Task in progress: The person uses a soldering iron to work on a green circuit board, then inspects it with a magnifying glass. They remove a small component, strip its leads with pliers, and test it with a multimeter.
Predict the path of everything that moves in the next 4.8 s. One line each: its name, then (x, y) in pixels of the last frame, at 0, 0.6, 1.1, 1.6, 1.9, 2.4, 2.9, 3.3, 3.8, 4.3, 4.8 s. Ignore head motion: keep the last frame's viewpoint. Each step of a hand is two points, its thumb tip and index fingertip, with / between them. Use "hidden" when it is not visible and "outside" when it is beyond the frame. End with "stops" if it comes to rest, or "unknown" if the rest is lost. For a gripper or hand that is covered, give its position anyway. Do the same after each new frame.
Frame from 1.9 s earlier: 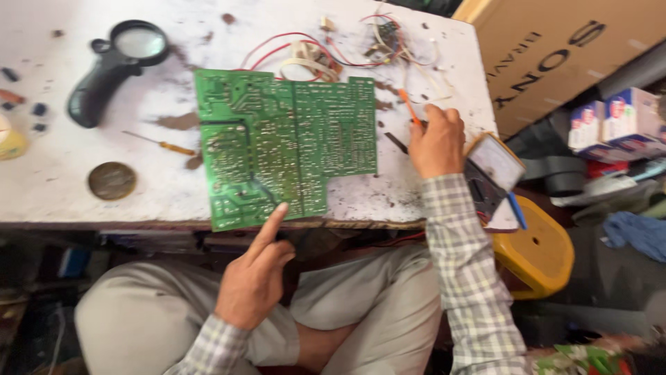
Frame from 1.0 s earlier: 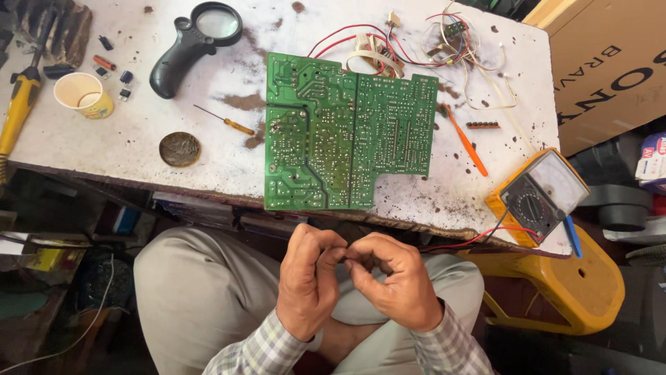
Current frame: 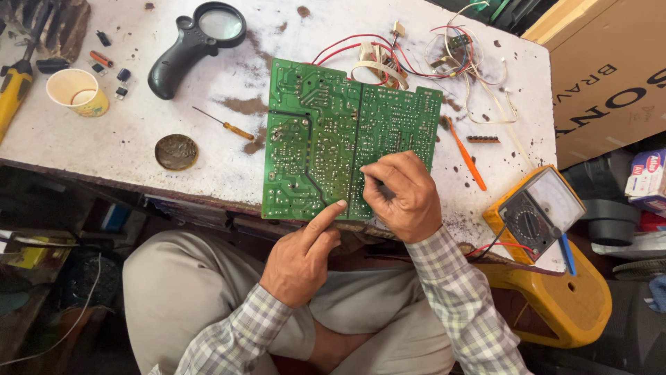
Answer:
thin dark metal blade: (383, 189) (387, 192) (386, 190) (383, 198) (384, 200) (387, 211) (386, 248) (385, 275) (384, 305) (406, 307) (429, 310)
left hand: (335, 244)/(331, 238) (333, 251)/(332, 247) (322, 252)/(326, 249) (321, 258)/(326, 255) (327, 260)/(327, 257) (328, 268)/(329, 265) (323, 272)/(326, 269) (322, 296)/(325, 294) (364, 308)/(366, 306) (380, 327)/(385, 324) (384, 322)/(387, 315)
right hand: (367, 177)/(368, 168) (372, 179)/(372, 170) (368, 178)/(371, 169) (366, 185)/(368, 176) (368, 185)/(370, 177) (371, 194)/(374, 188) (359, 225)/(358, 200) (371, 250)/(368, 242) (386, 322)/(375, 311) (391, 325)/(385, 323) (403, 320)/(395, 321)

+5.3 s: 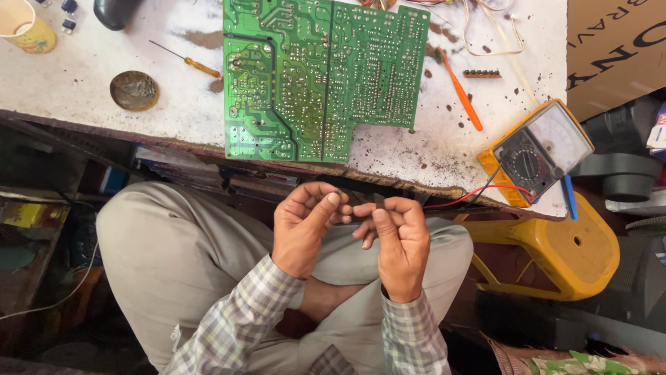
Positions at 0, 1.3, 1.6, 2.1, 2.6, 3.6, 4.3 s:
thin dark metal blade: (379, 202) (382, 184) (392, 176) (406, 188) (406, 184) (391, 173) (390, 170)
left hand: (331, 197)/(334, 191) (354, 184)/(354, 180) (366, 177)/(366, 176) (370, 176)/(372, 177) (370, 178)/(372, 178) (358, 167)/(358, 170) (357, 163)/(358, 167)
right hand: (378, 210)/(383, 195) (386, 191)/(390, 186) (394, 182)/(397, 177) (395, 181)/(400, 177) (393, 175)/(397, 176) (377, 166)/(382, 166) (376, 162)/(382, 162)

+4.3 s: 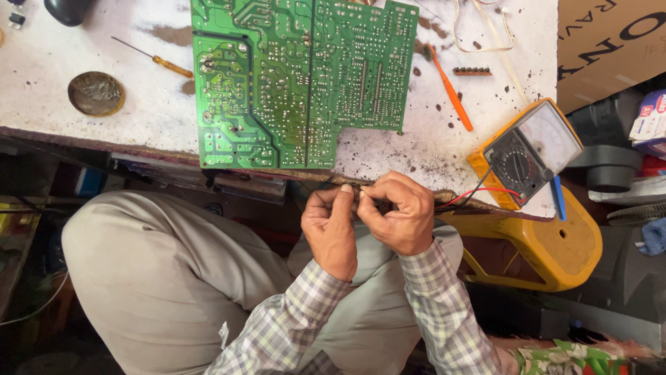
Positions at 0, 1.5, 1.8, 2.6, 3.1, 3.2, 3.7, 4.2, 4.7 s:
thin dark metal blade: (380, 202) (376, 209) (377, 209) (379, 197) (330, 287) (319, 301) (314, 312) (331, 262) (335, 297)
left hand: (344, 189)/(344, 193) (339, 197)/(342, 201) (340, 197)/(343, 201) (336, 208)/(337, 207) (295, 263)/(294, 267) (286, 270)/(288, 273) (283, 278)/(287, 278) (294, 266)/(287, 268) (299, 266)/(291, 250)
right hand: (364, 192)/(371, 193) (360, 196)/(365, 198) (362, 198)/(366, 200) (380, 199)/(384, 200) (314, 274)/(322, 277) (304, 283)/(312, 287) (301, 293)/(307, 298) (335, 273)/(337, 262) (321, 279)/(325, 279)

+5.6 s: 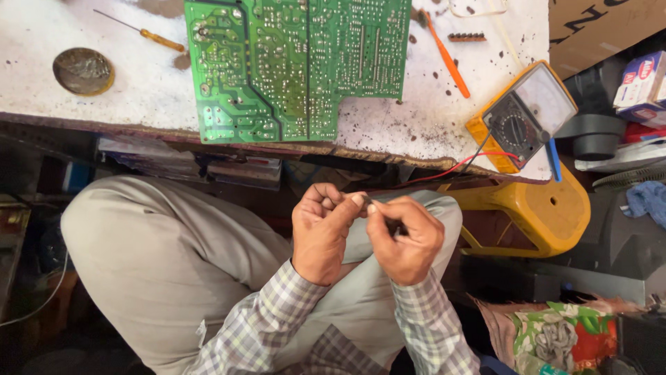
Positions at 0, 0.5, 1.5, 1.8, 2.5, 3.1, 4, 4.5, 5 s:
thin dark metal blade: (387, 220) (390, 215) (388, 190) (389, 195) (397, 211) (390, 216) (405, 218) (399, 219) (394, 220)
left hand: (353, 198)/(338, 195) (354, 197)/(339, 193) (349, 193)/(333, 192) (349, 193)/(331, 189) (356, 200)/(340, 194) (356, 202)/(343, 197) (361, 205)/(348, 200) (362, 206)/(350, 203) (364, 215)/(362, 203)
right hand: (376, 202)/(382, 204) (378, 202)/(385, 205) (387, 196)/(389, 199) (390, 201)/(391, 202) (382, 202)/(388, 201) (382, 205)/(389, 206) (392, 202)/(396, 204) (383, 207)/(373, 199) (376, 212)/(374, 213)

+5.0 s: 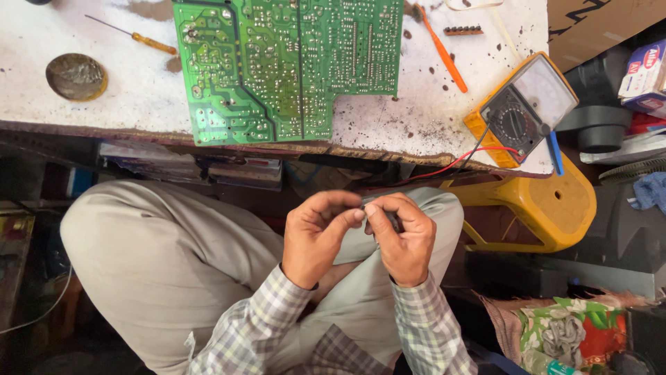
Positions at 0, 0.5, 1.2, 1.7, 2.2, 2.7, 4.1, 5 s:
thin dark metal blade: (389, 217) (388, 218) (370, 225) (379, 218) (374, 218) (371, 225) (378, 232) (370, 221)
left hand: (358, 212)/(356, 200) (355, 208)/(360, 205) (340, 209)/(345, 210) (353, 222)/(350, 218) (354, 225)/(348, 218) (348, 217)/(349, 214) (348, 215)/(352, 212) (350, 214)/(358, 213)
right hand: (371, 209)/(369, 210) (368, 205)/(371, 202) (366, 224)/(372, 213) (374, 221)/(379, 215) stops

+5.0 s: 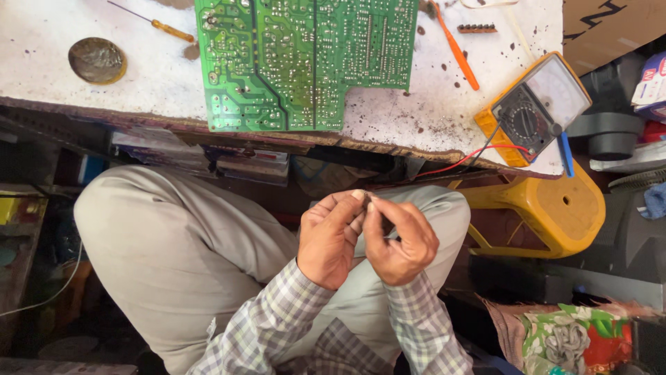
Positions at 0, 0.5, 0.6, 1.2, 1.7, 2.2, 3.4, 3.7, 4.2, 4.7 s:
thin dark metal blade: (373, 200) (373, 198) (376, 192) (375, 192) (376, 199) (392, 196) (392, 200) (387, 210) (381, 209) (381, 206)
left hand: (353, 195)/(361, 195) (351, 193)/(360, 193) (351, 192)/(360, 192) (358, 196)/(362, 195) (359, 201)/(363, 199) (360, 204)/(362, 199) stops
right hand: (376, 201)/(381, 194) (377, 196)/(381, 191) (378, 195)/(382, 190) (379, 198)/(383, 194) (379, 202)/(383, 198) (395, 200)/(400, 194) (391, 207)/(396, 203) stops

